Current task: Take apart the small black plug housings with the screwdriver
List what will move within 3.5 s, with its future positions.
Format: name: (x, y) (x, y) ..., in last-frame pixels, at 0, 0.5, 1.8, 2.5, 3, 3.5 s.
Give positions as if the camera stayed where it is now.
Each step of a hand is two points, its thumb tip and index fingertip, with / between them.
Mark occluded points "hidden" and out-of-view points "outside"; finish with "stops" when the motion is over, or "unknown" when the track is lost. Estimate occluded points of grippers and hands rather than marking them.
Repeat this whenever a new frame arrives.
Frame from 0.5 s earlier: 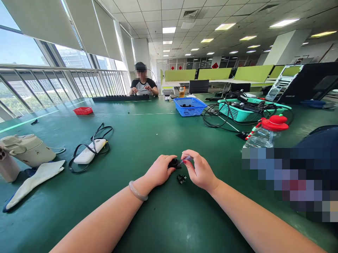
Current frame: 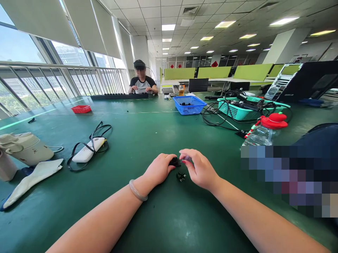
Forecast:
small clear-handled screwdriver: (186, 160) (179, 166) (203, 146) (200, 147) (195, 150) (195, 150)
black plug housing: (174, 162) (172, 164) (173, 162) (180, 173) (90, 186) (64, 184)
black plug insert with metal contacts: (181, 177) (181, 177) (181, 177) (187, 186) hidden hidden
flat black plug cover: hidden hidden (164, 149) hidden hidden (49, 191)
left hand: (174, 166)/(177, 159) (175, 165)/(177, 165) (162, 155)/(170, 147) (189, 192)/(188, 182) (95, 192)/(95, 190) (51, 171)/(56, 172)
right hand: (185, 160)/(178, 154) (180, 166)/(170, 163) (205, 145)/(208, 138) (204, 143)/(206, 137) (199, 146)/(199, 139) (198, 146)/(198, 139)

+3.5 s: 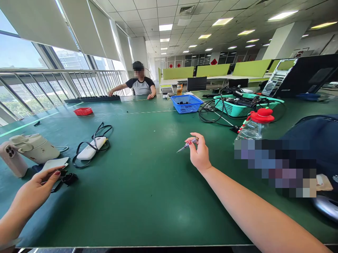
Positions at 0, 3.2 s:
left hand: (58, 167)/(62, 169) (71, 177)/(70, 173)

